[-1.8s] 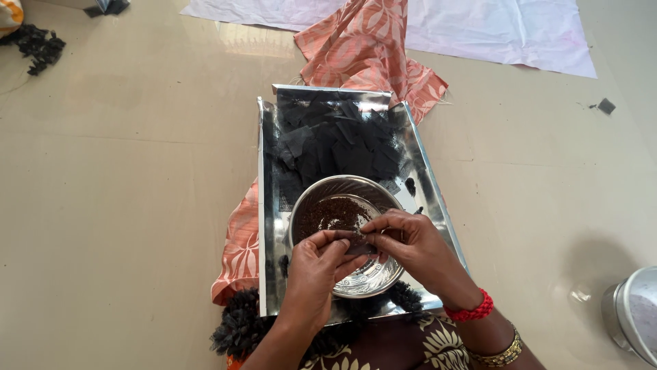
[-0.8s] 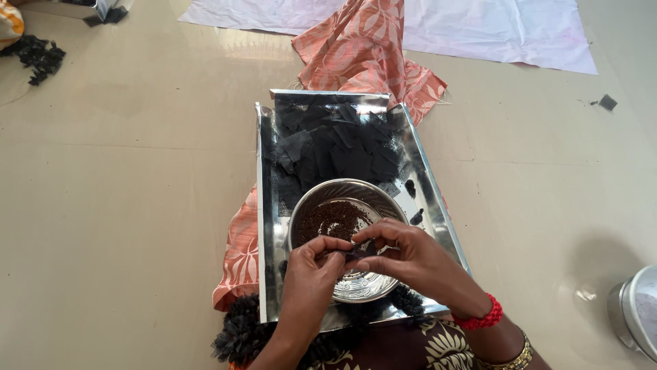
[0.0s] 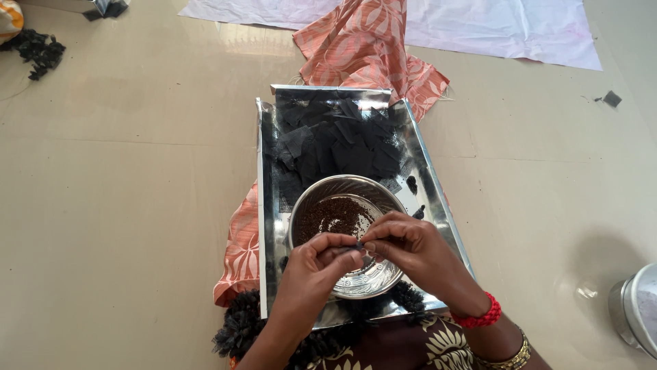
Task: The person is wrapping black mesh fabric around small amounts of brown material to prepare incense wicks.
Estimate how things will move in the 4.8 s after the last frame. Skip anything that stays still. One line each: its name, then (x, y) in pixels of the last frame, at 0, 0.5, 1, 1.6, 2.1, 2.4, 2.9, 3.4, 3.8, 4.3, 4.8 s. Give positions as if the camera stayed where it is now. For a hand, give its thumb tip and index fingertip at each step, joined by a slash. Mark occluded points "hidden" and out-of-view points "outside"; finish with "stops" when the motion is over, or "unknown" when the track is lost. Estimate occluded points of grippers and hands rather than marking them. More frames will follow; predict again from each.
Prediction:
small black mesh fabric piece: (361, 248) (360, 247) (365, 243) (368, 244) (362, 252) (366, 254) (369, 255) (373, 256) (371, 256) (369, 257) (362, 264)
left hand: (352, 252)/(357, 244) (351, 251)/(355, 240) (359, 250)/(360, 243) (355, 251)/(358, 230) (358, 255)/(359, 249) (352, 252)/(357, 249) (347, 253)/(348, 247) (371, 265)/(369, 261) (349, 253)/(348, 250) (369, 270)/(365, 264) (358, 263)/(354, 255)
right hand: (370, 248)/(362, 244) (370, 250)/(360, 248) (371, 249)/(357, 241) (380, 239)/(368, 238) (366, 252)/(361, 247) (370, 253)/(364, 250) (376, 261)/(348, 240) (376, 243)/(393, 262) (385, 269)/(355, 242) (371, 249)/(385, 273) (383, 275)/(368, 260)

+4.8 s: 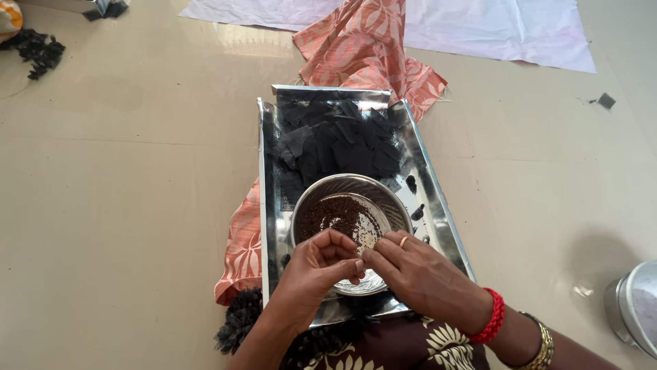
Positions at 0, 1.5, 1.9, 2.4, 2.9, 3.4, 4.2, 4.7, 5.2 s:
small black mesh fabric piece: (363, 262) (357, 249) (363, 251) hidden hidden hidden hidden hidden hidden
small black mesh fabric piece: hidden hidden hidden hidden hidden (375, 147) (340, 228) (346, 234) (326, 233)
left hand: (359, 261)/(355, 252) (350, 254)/(343, 238) (358, 258)/(350, 244) (302, 287)/(299, 273) (332, 252)/(329, 248) (353, 235)/(352, 237) (331, 213)/(342, 211) (340, 228)/(345, 222) (310, 220)/(316, 216)
right hand: (384, 273)/(369, 258) (370, 241)/(366, 229) (370, 262)/(379, 259) (373, 255)/(369, 251) (381, 155)/(383, 142) (368, 140)/(368, 139) (357, 237)/(345, 218) (358, 229)/(351, 231) (341, 259)/(323, 256)

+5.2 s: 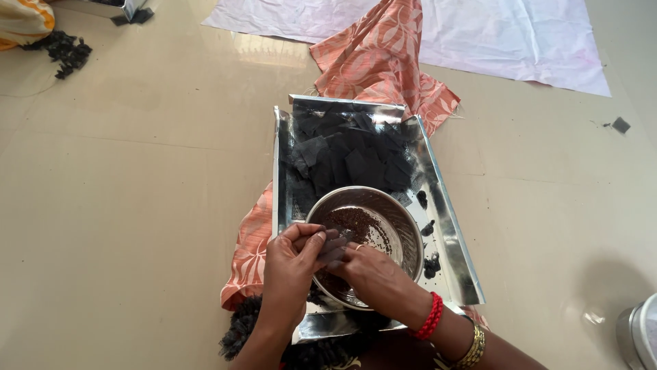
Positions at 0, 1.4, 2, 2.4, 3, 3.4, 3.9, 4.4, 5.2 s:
small black mesh fabric piece: (334, 246) (357, 251) (355, 247) (358, 244) (363, 250) (363, 256) (365, 257) (366, 253) (377, 246)
left hand: (318, 231)/(324, 228) (359, 251)/(365, 232) (355, 247)/(362, 229) (355, 247)/(362, 229) (357, 249)/(363, 231) (354, 251)/(359, 239) (352, 248)/(359, 244) (357, 249)/(363, 248) (371, 254)/(370, 249)
right hand: (346, 272)/(329, 268) (373, 248)/(364, 240) (375, 252)/(362, 237) (372, 256)/(371, 249) (372, 249)/(371, 231) (374, 250)/(369, 244) (367, 274)/(361, 239) (381, 255)/(372, 247) (376, 253)/(368, 238)

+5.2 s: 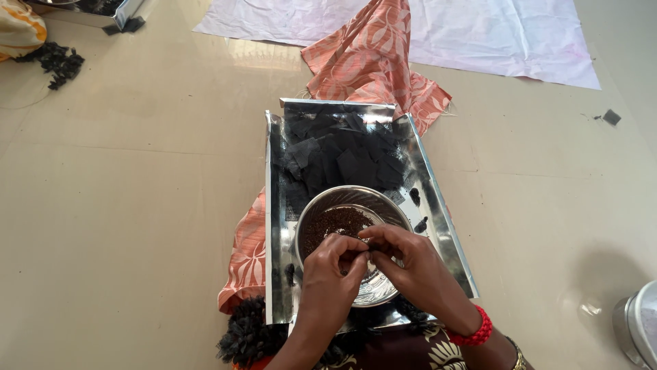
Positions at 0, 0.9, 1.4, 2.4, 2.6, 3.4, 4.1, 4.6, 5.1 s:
small black mesh fabric piece: (371, 248) (373, 255) (367, 260) (373, 281) (376, 273) hidden hidden (370, 270) hidden
left hand: (365, 256)/(364, 251) (365, 254)/(369, 245) (359, 255)/(363, 252) (369, 274)/(364, 272) (372, 277)/(369, 274) (371, 274)/(365, 265) (365, 272)/(358, 260) (363, 272)/(355, 261) (375, 277)/(367, 267)
right hand: (370, 255)/(362, 240) (376, 257)/(367, 250) (372, 265)/(368, 255) (390, 289)/(378, 270) (379, 270)/(389, 286) (387, 286)/(387, 279) (392, 286)/(376, 267) (380, 254)/(376, 269) (381, 279)/(383, 275)

